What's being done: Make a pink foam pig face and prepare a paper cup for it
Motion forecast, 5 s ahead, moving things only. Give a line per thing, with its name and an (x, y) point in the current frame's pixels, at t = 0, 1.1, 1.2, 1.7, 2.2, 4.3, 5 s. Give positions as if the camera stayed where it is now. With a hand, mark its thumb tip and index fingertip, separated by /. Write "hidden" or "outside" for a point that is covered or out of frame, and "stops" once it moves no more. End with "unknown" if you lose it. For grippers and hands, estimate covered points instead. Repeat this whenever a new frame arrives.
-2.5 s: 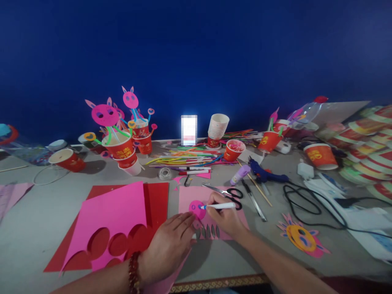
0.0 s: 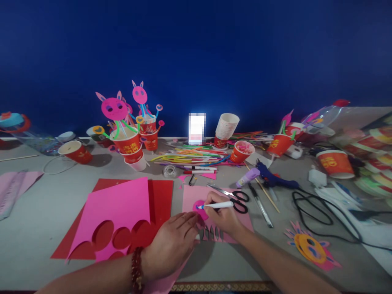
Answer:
white marker with blue tip: (217, 205) (217, 205) (217, 204) (218, 204) (225, 196) (226, 200) (216, 177)
left hand: (197, 238)/(202, 226) (197, 239)/(202, 226) (197, 239)/(202, 226) (197, 238)/(202, 227) (197, 237)/(201, 228) (209, 218)/(204, 224) (207, 186)/(204, 186)
right hand: (206, 205)/(209, 210) (206, 204)/(209, 211) (206, 204)/(209, 210) (208, 204)/(211, 210) (214, 195)/(216, 200) unknown

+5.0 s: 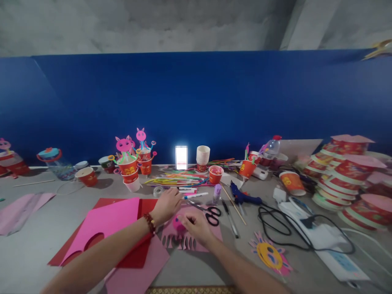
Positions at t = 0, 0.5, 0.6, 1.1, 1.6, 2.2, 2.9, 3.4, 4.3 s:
black and clear pen: (230, 219) (230, 219) (230, 219) (234, 236) (196, 219) (201, 223) stops
left hand: (183, 200)/(182, 201) (174, 211)/(179, 208) (169, 229)/(177, 226) (175, 258)/(183, 239) stops
right hand: (179, 216)/(189, 230) (223, 207)/(227, 211) (229, 215)/(230, 211) (225, 223)/(217, 221) (181, 213)/(181, 215) (185, 216)/(184, 220) (186, 218)/(185, 223) stops

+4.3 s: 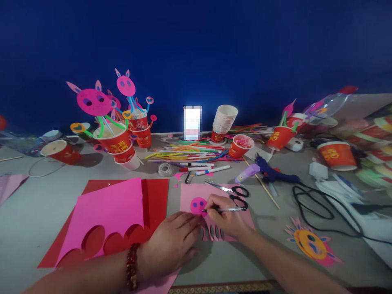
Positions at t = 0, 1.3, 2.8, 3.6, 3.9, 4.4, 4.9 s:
black and clear pen: (225, 210) (229, 207) (227, 208) (229, 205) (227, 201) (228, 202) (222, 201)
right hand: (211, 209)/(210, 215) (212, 205)/(211, 212) (211, 206)/(211, 213) (213, 203)/(213, 208) (211, 197)/(210, 195) (212, 201)/(213, 205) (207, 199)/(207, 198)

